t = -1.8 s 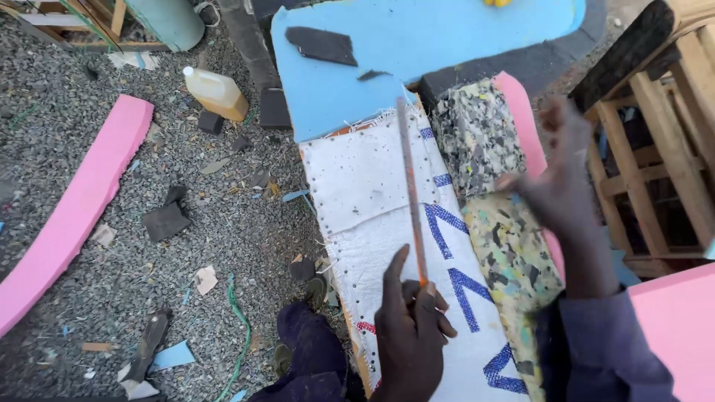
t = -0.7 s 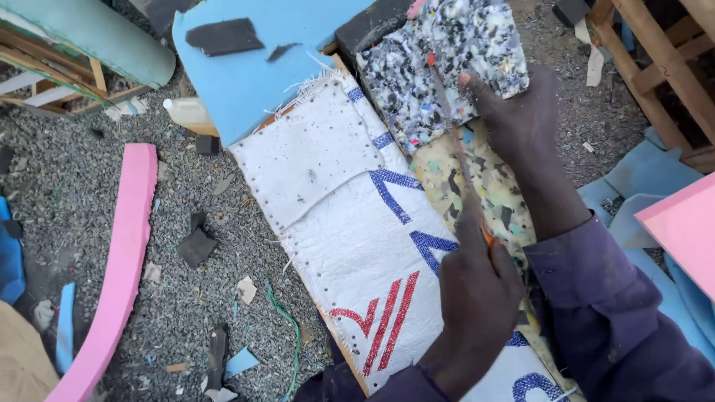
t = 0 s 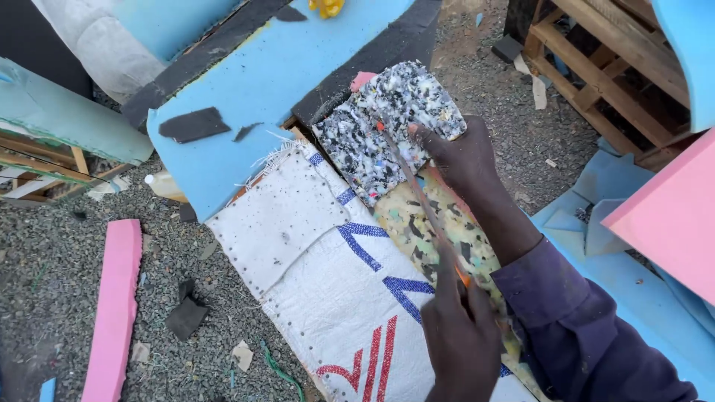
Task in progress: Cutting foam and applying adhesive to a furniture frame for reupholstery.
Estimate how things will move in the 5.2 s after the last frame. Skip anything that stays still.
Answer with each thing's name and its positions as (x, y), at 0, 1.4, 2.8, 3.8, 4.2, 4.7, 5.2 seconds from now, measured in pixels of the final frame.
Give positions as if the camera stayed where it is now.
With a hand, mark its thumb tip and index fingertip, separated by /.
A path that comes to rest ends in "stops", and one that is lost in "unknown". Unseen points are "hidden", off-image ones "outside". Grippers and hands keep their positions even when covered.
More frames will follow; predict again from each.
orange hacksaw blade: (419, 195) (377, 124) (427, 198) (296, 219) (325, 196) (339, 54) (394, 60)
black-and-white speckled foam offcut: (416, 103) (381, 104) (453, 77) (431, 99) (440, 92) hidden hidden
left hand: (470, 272)/(437, 229) (395, 187)/(373, 154) (463, 292)/(439, 242) (290, 301)/(298, 293) (305, 269)/(310, 266) (273, 117)/(283, 133) (307, 89)/(317, 106)
right hand: (414, 125)/(433, 126) (374, 131)/(396, 94) (434, 80)/(463, 74) (429, 95)/(453, 90) (447, 88)/(467, 79) (383, 111)/(393, 88) (370, 112)/(383, 100)

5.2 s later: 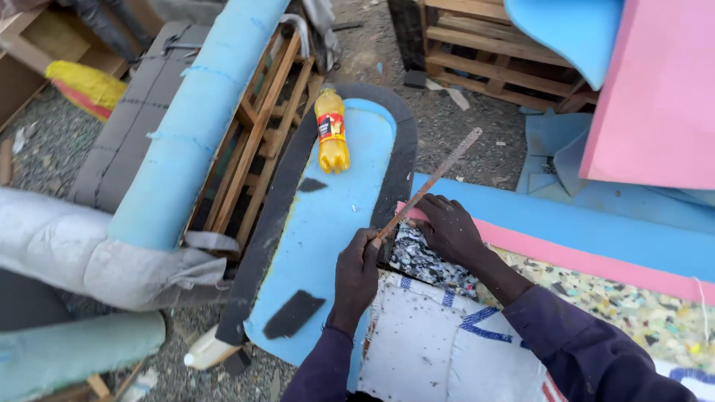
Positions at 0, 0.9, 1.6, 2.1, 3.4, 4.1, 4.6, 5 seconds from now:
orange hacksaw blade: (427, 188) (384, 164) stops
yellow glue bottle with red label: (331, 131) (340, 134) (342, 180) (377, 202) (362, 220) (380, 208) (325, 196) (275, 244)
left hand: (369, 238)/(381, 244) (342, 144)/(351, 122) (369, 199)/(351, 168) (390, 219)/(373, 187) (380, 237)/(364, 208) (396, 222)/(382, 190) (339, 194)/(322, 176) (249, 240)/(277, 236)
right hand: (409, 220)/(409, 203) (407, 216)/(417, 194) (406, 214)/(415, 195) (408, 212)/(412, 194) (405, 239)/(421, 196) (403, 238)/(422, 193) (408, 237)/(426, 196) (422, 225)/(432, 199)

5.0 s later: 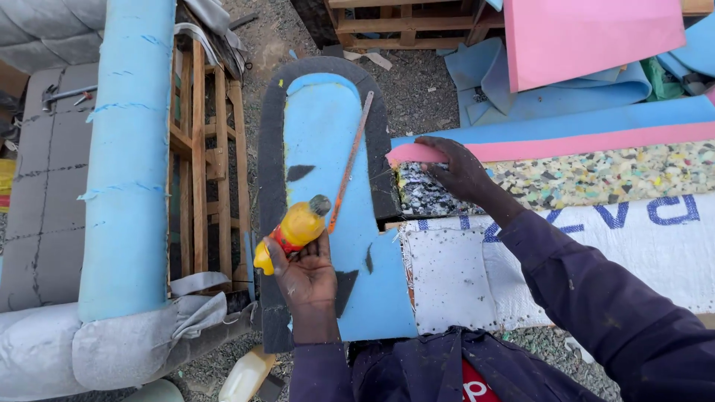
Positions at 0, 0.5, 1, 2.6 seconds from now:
yellow glue bottle with red label: (293, 233) (288, 125) (304, 101) (315, 85)
left hand: (265, 240)/(287, 229) (277, 129)/(292, 122) (317, 118)/(293, 95) (326, 205)/(320, 203)
right hand: (419, 164)/(418, 138) (420, 165)/(417, 138) (429, 164)/(424, 141) (435, 169)/(438, 139)

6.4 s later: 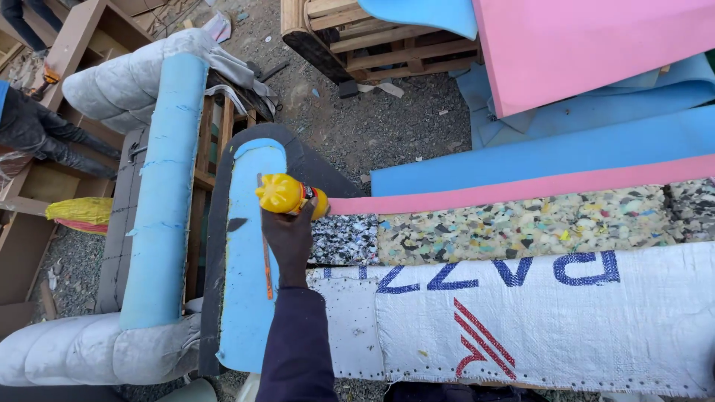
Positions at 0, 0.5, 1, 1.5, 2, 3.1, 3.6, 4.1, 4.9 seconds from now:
yellow glue bottle with red label: (292, 197) (283, 192) (342, 193) (345, 194) (344, 207) (259, 203) (301, 226) (363, 261) (295, 267)
left hand: (315, 198)/(283, 188) (305, 195)/(271, 190) (365, 198)/(328, 182) (365, 193)/(334, 184) (355, 211)/(330, 204) (285, 199)/(254, 191) (321, 223)/(295, 217) (389, 259)/(358, 247) (318, 250)/(287, 253)

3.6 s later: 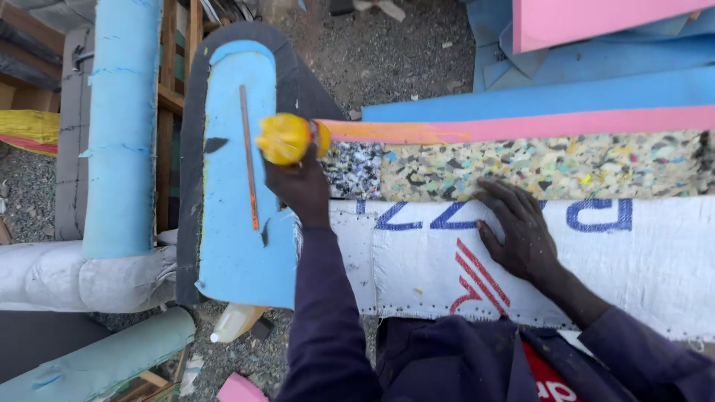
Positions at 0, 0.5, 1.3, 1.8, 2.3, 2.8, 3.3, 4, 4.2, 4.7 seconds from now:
yellow glue bottle with red label: (294, 138) (357, 183) (280, 184) (269, 203) (276, 263) (307, 226) (271, 237) (277, 307) (307, 324) (343, 330)
left hand: (312, 144)/(282, 134) (386, 188)/(353, 173) (308, 174)/(272, 175) (296, 195)/(259, 199) (297, 260)/(270, 259) (313, 234)/(300, 223) (291, 229)/(263, 231) (302, 295)/(267, 303) (332, 316)/(300, 320) (366, 321)/(330, 326)
right hand: (478, 222)/(477, 196) (475, 218)/(470, 196) (477, 219)/(473, 195) (482, 221)/(475, 198) (495, 224)/(484, 206) (502, 222)/(488, 203) (497, 220)/(484, 207) (489, 217)/(480, 205) stops

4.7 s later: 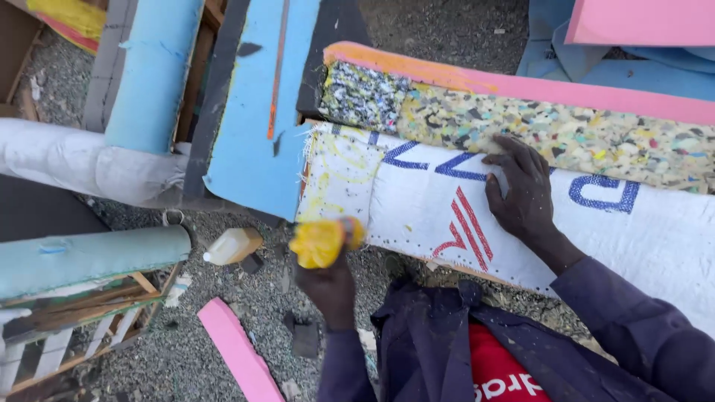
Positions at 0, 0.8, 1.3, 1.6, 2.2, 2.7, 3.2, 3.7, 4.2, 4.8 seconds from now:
yellow glue bottle with red label: (326, 240) (408, 207) (371, 145) (433, 124) (421, 59) (516, 56) (479, 43) (399, 50) (353, 74) (325, 166)
left hand: (349, 239)/(316, 234) (432, 217)/(402, 193) (393, 152)/(366, 133) (459, 135)/(431, 114) (446, 64)/(412, 49) (542, 73)/(517, 50) (501, 59)/(472, 32) (415, 66)/(396, 41) (376, 78)/(353, 67) (334, 163)/(320, 147)
right hand: (490, 174)/(486, 162) (494, 170)/(487, 153) (499, 169)/(499, 127) (502, 165)/(506, 123) (515, 157)/(535, 126) (511, 154)/(529, 121) (515, 157)/(532, 124) (511, 165)/(528, 134) stops

